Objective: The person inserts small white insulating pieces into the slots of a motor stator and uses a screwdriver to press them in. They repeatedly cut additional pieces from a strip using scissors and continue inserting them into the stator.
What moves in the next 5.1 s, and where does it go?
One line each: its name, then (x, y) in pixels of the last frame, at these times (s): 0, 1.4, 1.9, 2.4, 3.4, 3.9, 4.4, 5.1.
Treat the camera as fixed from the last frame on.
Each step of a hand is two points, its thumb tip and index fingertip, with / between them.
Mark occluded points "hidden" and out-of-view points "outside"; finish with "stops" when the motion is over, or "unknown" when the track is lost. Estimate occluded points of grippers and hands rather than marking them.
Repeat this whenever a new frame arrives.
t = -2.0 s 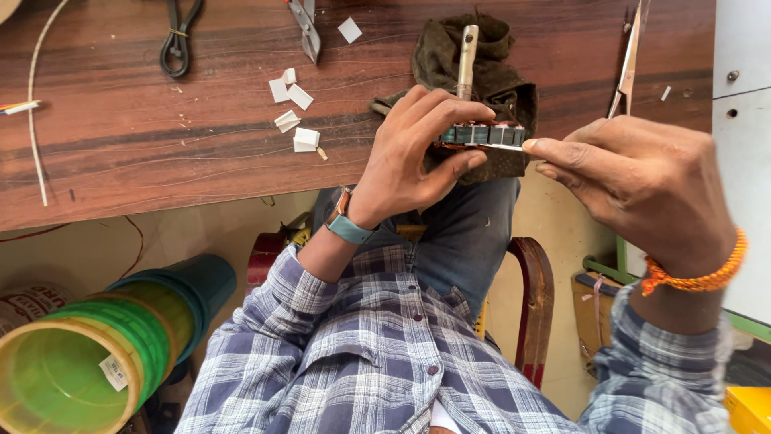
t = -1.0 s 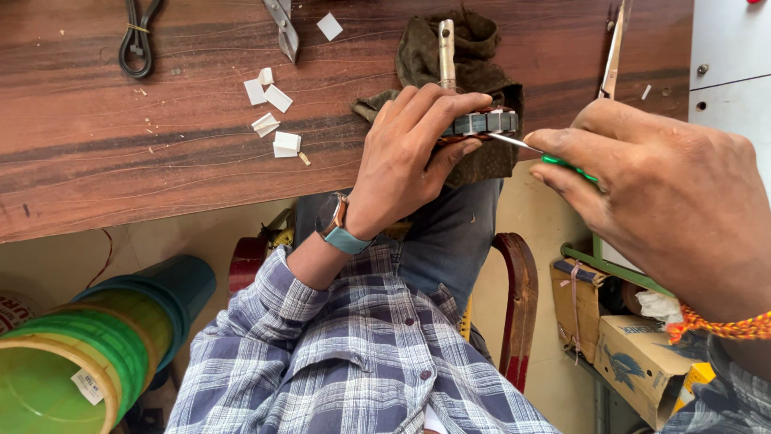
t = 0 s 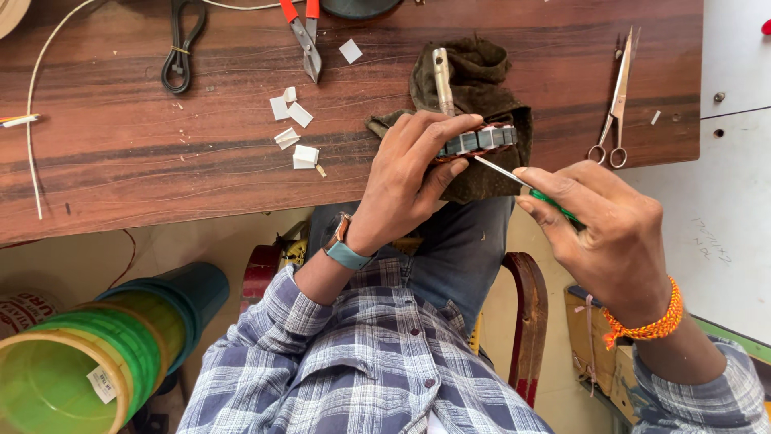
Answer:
motor stator with copper windings and shaft: (470, 141) (456, 150) (461, 134) (449, 117) (439, 111) (455, 127) (446, 112) (457, 111)
green-handled screwdriver: (535, 192) (507, 160) (609, 138) (481, 156) (503, 123) (513, 145) (515, 108) (524, 119)
left hand: (466, 163)/(473, 117) (458, 172)/(472, 125) (457, 152)/(458, 111) (431, 141)/(436, 95) (478, 148)/(408, 59) (446, 144)/(466, 103) (436, 125)/(455, 78) (453, 123)/(478, 85)
right hand: (523, 199)/(524, 166) (525, 172)/(508, 151) (623, 131)/(605, 128) (496, 154)/(473, 139) (511, 107)/(494, 98) (511, 141)/(510, 127) (500, 120)/(518, 82) (482, 135)/(470, 121)

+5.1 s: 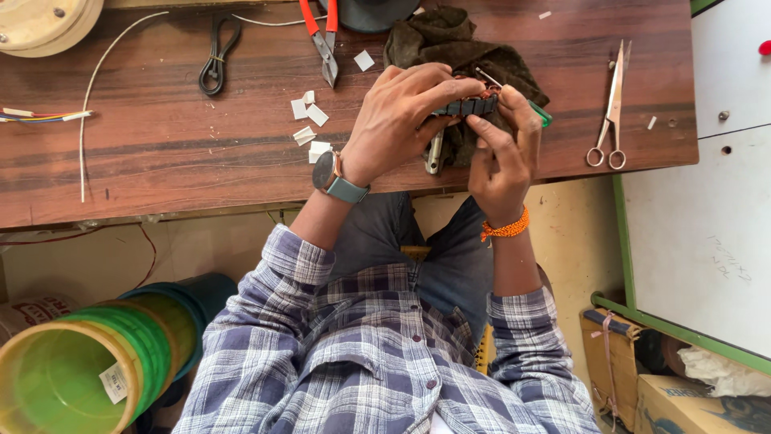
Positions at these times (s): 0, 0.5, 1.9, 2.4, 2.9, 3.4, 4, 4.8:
steel scissors: (613, 111) (613, 111) (613, 111) (613, 111) (606, 120) (572, 186) (434, 242) (492, 217)
small white insulating piece: (299, 108) (299, 108) hidden hidden (391, 232) (408, 207) (429, 201) (428, 183)
left hand: (456, 118)/(477, 79) (463, 114)/(489, 74) (370, 215)/(369, 209) (399, 250)/(396, 246) (400, 235)/(403, 232) (403, 208)/(412, 199) (427, 192)/(429, 188) (428, 176)/(440, 167)
right hand: (483, 130)/(471, 116) (489, 116)/(483, 115) (382, 215)/(376, 210) (413, 254)/(419, 239) (591, 151)/(616, 140) (519, 223)/(530, 196) (418, 313)/(404, 254) (444, 281)/(432, 238)

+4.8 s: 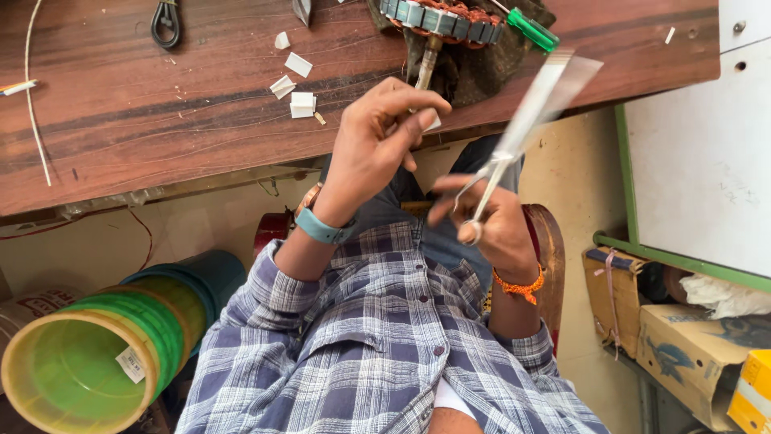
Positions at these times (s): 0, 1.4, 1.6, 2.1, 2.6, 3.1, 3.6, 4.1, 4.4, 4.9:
steel scissors: (504, 154) (458, 170) (420, 203) (414, 198) (416, 192) (434, 177) (427, 179) (408, 201) stops
small white insulating piece: (432, 122) (418, 161) (403, 161) (399, 162) (395, 153) (387, 144) (376, 126) (390, 150) stops
left hand: (433, 112)/(445, 101) (413, 156)/(413, 146) (396, 155)/(395, 153) (393, 157)/(393, 159) (389, 146)/(389, 149) (379, 135)/(381, 140) (373, 123)/(370, 98) (380, 148)/(380, 141) (381, 146)/(380, 140) (382, 140)/(383, 132)
right hand: (456, 228)/(439, 185) (419, 218)/(415, 190) (423, 281)/(394, 229) (427, 278)/(395, 227) (435, 264)/(406, 220) (437, 240)/(429, 225) (421, 255)/(402, 211) (407, 271)/(397, 227) (406, 269)/(400, 233) (418, 252)/(407, 235)

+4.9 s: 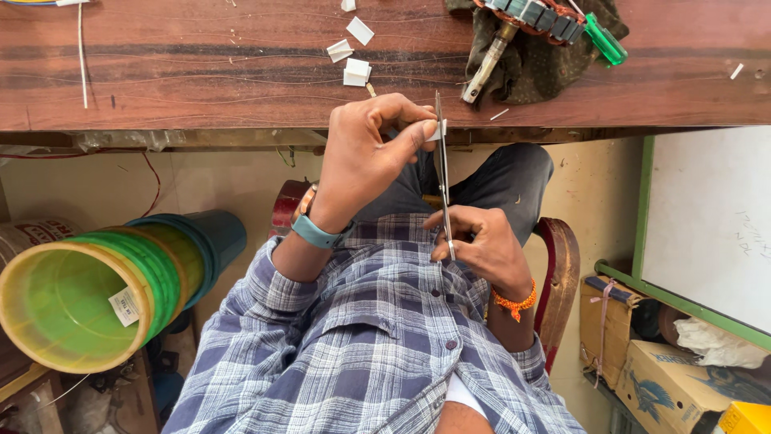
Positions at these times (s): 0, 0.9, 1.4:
steel scissors: (443, 184) (689, 46) (704, 32)
small white insulating piece: (436, 130) (436, 161) (458, 141)
left hand: (430, 123)/(432, 116) (427, 158)/(430, 156) (450, 144)/(449, 140)
right hand: (440, 245)/(429, 226) (671, 75)/(669, 41) (464, 149)/(467, 129)

